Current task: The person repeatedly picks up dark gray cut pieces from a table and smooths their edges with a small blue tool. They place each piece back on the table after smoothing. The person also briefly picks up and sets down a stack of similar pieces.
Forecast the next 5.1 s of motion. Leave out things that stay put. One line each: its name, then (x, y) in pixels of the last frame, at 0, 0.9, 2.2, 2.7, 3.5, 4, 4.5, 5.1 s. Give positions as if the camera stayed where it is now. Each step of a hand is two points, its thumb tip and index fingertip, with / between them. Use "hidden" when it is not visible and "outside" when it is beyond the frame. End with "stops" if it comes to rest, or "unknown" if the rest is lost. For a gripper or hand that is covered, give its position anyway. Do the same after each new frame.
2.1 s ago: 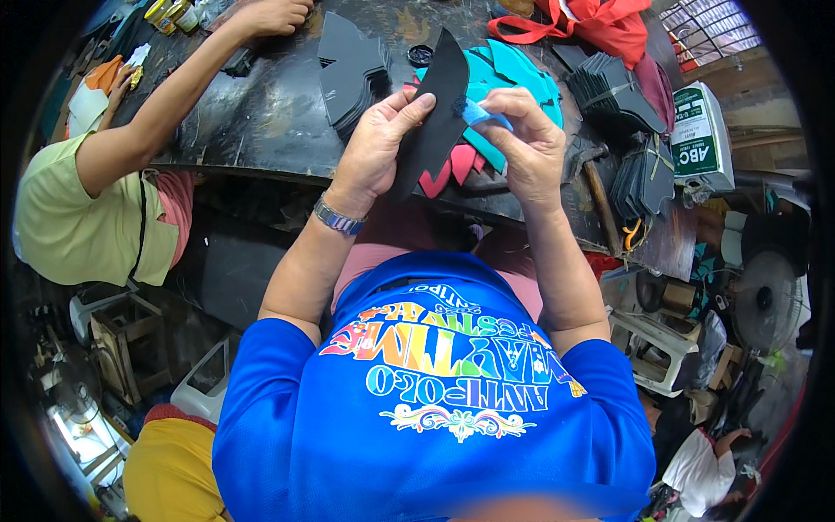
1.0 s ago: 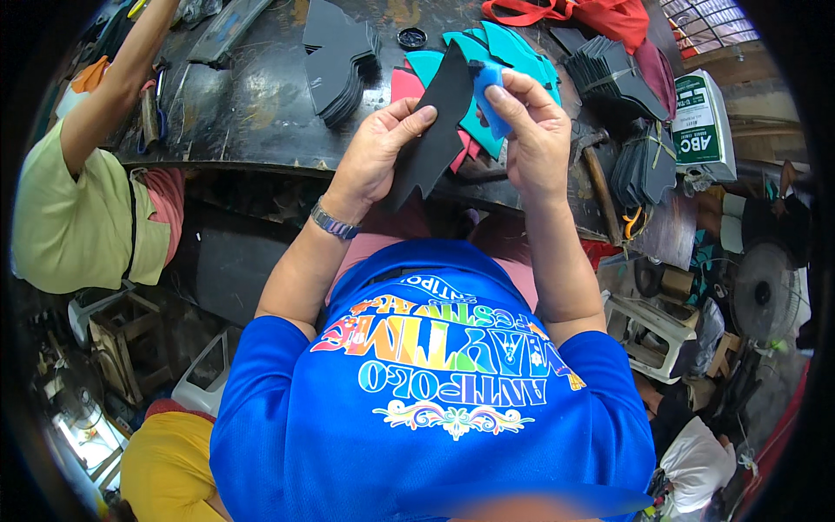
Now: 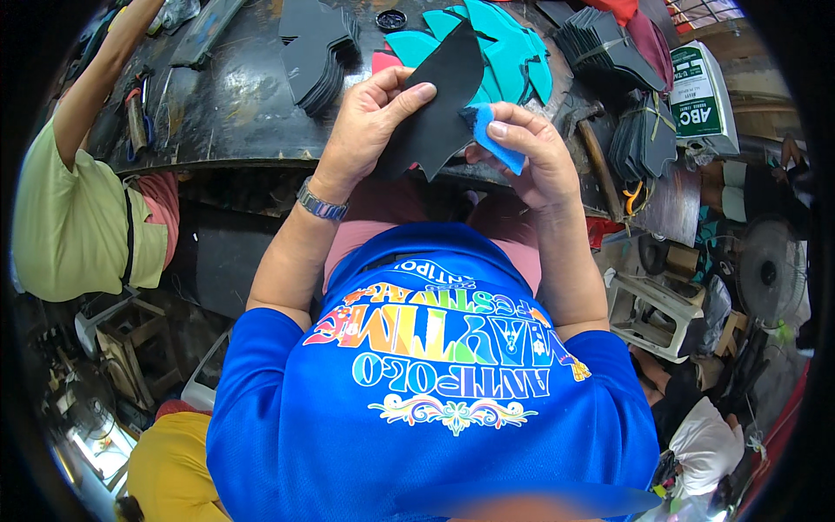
small blue sponge tool: (494, 137) (502, 142) (507, 135) (497, 147) (538, 159) (527, 138) (422, 7) (406, 8)
dark gray cut piece with teal back: (437, 102) (453, 108) (469, 114) (459, 93) (468, 23) (409, 50) stops
stack of dark gray cut pieces: (316, 50) (316, 50) (316, 50) (316, 50) (316, 50) (316, 50) (314, 47) (319, 69)
left hand: (426, 89)/(433, 81) (442, 102)/(450, 73) (456, 127)/(465, 78) (450, 107)/(452, 58) (458, 20)/outside (384, 19)/outside (331, 32)/(309, 24) (334, 59)/(318, 28)
right hand: (496, 130)/(479, 117) (496, 155)/(509, 135) (512, 140)/(518, 121) (498, 145)/(500, 123) (541, 159)/(551, 139) (528, 139)/(534, 119) (418, 7)/outside (402, 11)/outside

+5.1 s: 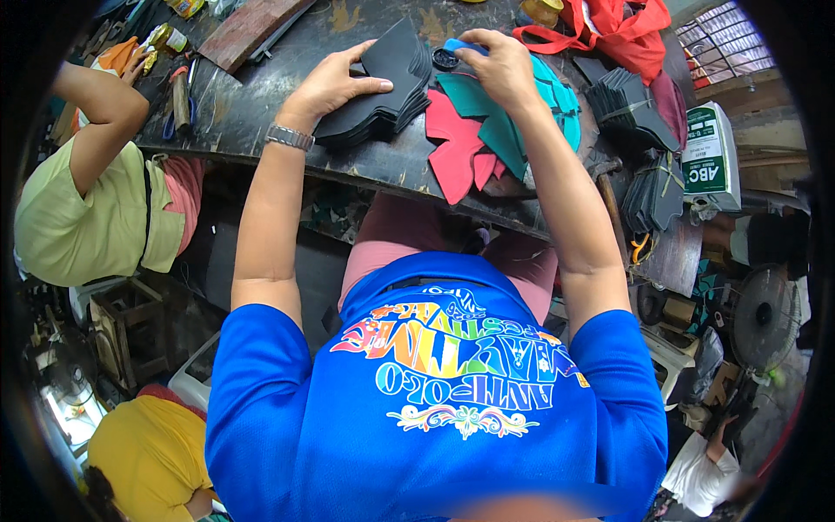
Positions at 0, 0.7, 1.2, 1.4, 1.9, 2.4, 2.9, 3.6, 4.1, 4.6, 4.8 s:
small blue sponge tool: (462, 48) (526, 127) (532, 121) (536, 106) (523, 147) (525, 182) (555, 177) (563, 162) (532, 190) (499, 208) (523, 208)
dark gray cut piece with teal back: hidden (480, 118) (489, 153) (493, 167) (487, 157) (489, 152) (491, 152) (515, 158) (515, 146) (501, 120) (481, 67)
left hand: (390, 84)/(377, 51) (456, 96)/(472, 93) (468, 133)/(486, 134) (474, 146)/(491, 152) (469, 133)/(485, 131) (468, 134)/(481, 135) (474, 137)/(474, 99) (488, 164)/(498, 128) (494, 154)/(495, 104) (476, 129)/(456, 75) (460, 82)/(420, 33)
right hand: (458, 52)/(462, 38) (523, 142)/(531, 120) (529, 129)/(533, 112) (536, 113)/(540, 96) (526, 145)/(524, 127) (525, 172)/(504, 164) (563, 173)/(552, 157) (559, 168)/(572, 158) (534, 186)/(530, 171) (497, 221)/(502, 205) (522, 214)/(527, 198)

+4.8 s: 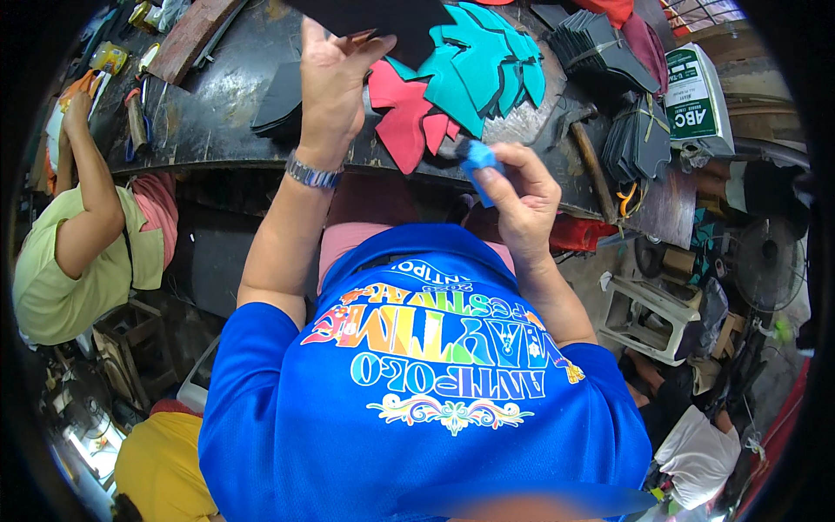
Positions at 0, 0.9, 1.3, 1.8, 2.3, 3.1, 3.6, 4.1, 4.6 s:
small blue sponge tool: (480, 167) (485, 135) (427, 21) (390, 16) (464, 57) (458, 101) (492, 65) (475, 108) (471, 147)
dark gray cut piece with teal back: (385, 20) (432, 72) stops
dark gray cut piece with teal back: hidden (325, 39) (320, 38) (316, 36) (384, 62) (419, 96) (439, 111) (433, 99) (434, 101)
left hand: (393, 45)/(345, 4) (346, 44)/(306, 17) (333, 41)/(308, 24) (309, 26)/(301, 29) (370, 36)/(387, 46) (410, 67)/(416, 94) (425, 88)/(434, 113) (420, 75)/(433, 86) (423, 76)/(426, 78)
right hand: (480, 174)/(483, 156) (486, 137)/(489, 118) (424, 27)/(431, 13) (391, 13)/(396, 5) (463, 72)/(469, 50) (459, 108)/(460, 86) (490, 72)/(495, 55) (476, 109)/(476, 89) (471, 141)/(454, 132)

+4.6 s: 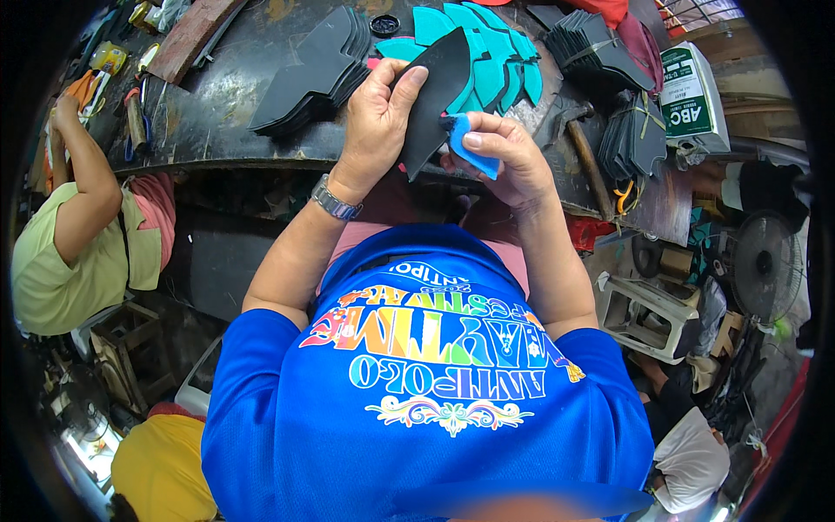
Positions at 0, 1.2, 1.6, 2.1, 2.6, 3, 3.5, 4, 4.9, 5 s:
small blue sponge tool: (470, 144) (513, 110) (509, 113) (486, 141) (475, 152) (489, 135) (446, 166) (481, 161) (472, 150) (472, 150)
dark gray cut piece with teal back: (432, 99) (444, 115) (447, 116) (444, 107) (435, 84) (438, 84) (414, 67) (439, 37) (425, 37) (425, 37)
left hand: (421, 74)/(424, 77) (435, 110)/(437, 75) (438, 114)/(442, 75) (442, 112)/(441, 61) (433, 88)/(422, 44) (431, 84)/(418, 43) (407, 66)/(381, 25) (425, 23)/(437, 7) (343, 48)/(310, 23) (342, 46)/(310, 22)
right hand: (469, 137)/(452, 130) (512, 116)/(521, 103) (504, 119)/(515, 105) (487, 138)/(481, 121) (473, 161)/(476, 145) (495, 139)/(495, 125) (455, 180)/(456, 163) (481, 167)/(484, 152) (475, 154)/(476, 139) (475, 155)/(476, 139)

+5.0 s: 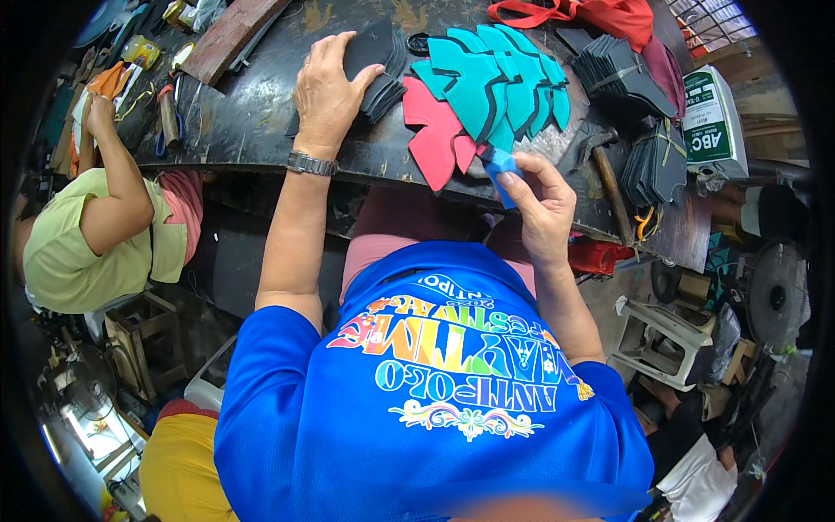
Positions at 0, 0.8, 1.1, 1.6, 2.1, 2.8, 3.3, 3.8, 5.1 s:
small blue sponge tool: (501, 174) (502, 137) (532, 113) (531, 117) (495, 168) (518, 161) (538, 136) (522, 153) (523, 162)
dark gray cut piece with teal back: (365, 52) (466, 121) (467, 130) (462, 126) (468, 125) (460, 119) (458, 128) (478, 134) (475, 120)
left hand: (378, 62)/(348, 36) (463, 89)/(465, 90) (465, 98)/(470, 100) (458, 97)/(461, 98) (461, 94)/(456, 85) (456, 94)/(451, 76) (452, 103)/(462, 79) (471, 127)/(473, 88) (471, 119)/(466, 73)
right hand: (504, 178)/(505, 163) (505, 144)/(510, 126) (529, 118)/(533, 99) (535, 114)/(537, 100) (499, 164)/(484, 152) (524, 161)/(517, 145) (535, 146)/(545, 131) (519, 161)/(530, 145) (525, 165)/(522, 149)

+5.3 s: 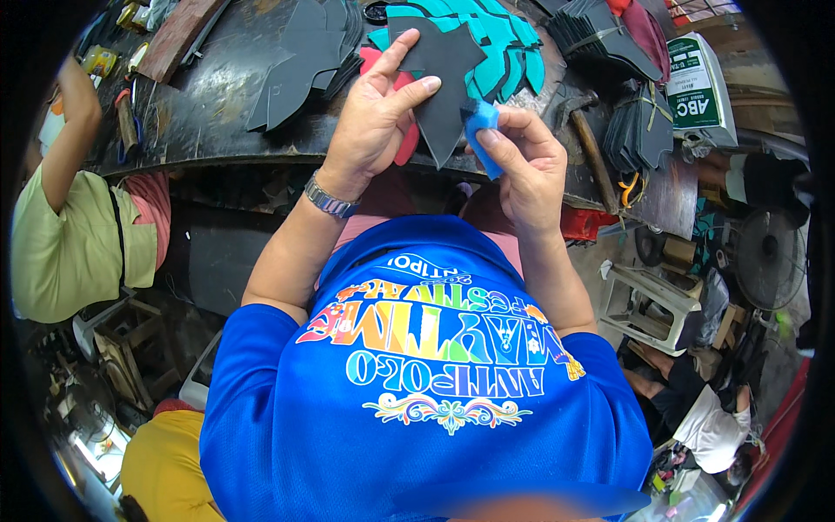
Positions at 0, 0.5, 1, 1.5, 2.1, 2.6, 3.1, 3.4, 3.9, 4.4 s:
small blue sponge tool: (483, 136) (454, 165) (573, 149) (549, 143) (417, 27) outside (396, 3) (370, 15) (352, 21) (388, 3)
dark gray cut piece with teal back: (440, 78) (430, 67) (511, 30) (504, 30) stops
stack of dark gray cut pieces: (303, 64) (303, 64) (303, 64) (303, 64) (317, 48) (285, 59) (283, 58) (277, 56) (271, 54) (265, 56)
left hand: (432, 79)/(423, 34) (422, 66)/(397, 23) (503, 13)/(523, 6) (441, 1)/outside (355, 93)/(303, 16) (315, 98)/(273, 34) (316, 96)/(271, 34) (321, 92)/(256, 39) (331, 88)/(255, 35) (326, 85)/(251, 30)
right hand: (483, 137)/(484, 117) (465, 179)/(464, 156) (576, 150)/(583, 133) (553, 147)/(560, 129) (416, 30)/(423, 15) (387, 4)/outside (400, 3)/outside (379, 12)/(377, 8) (362, 15)/(362, 8) (381, 3)/outside

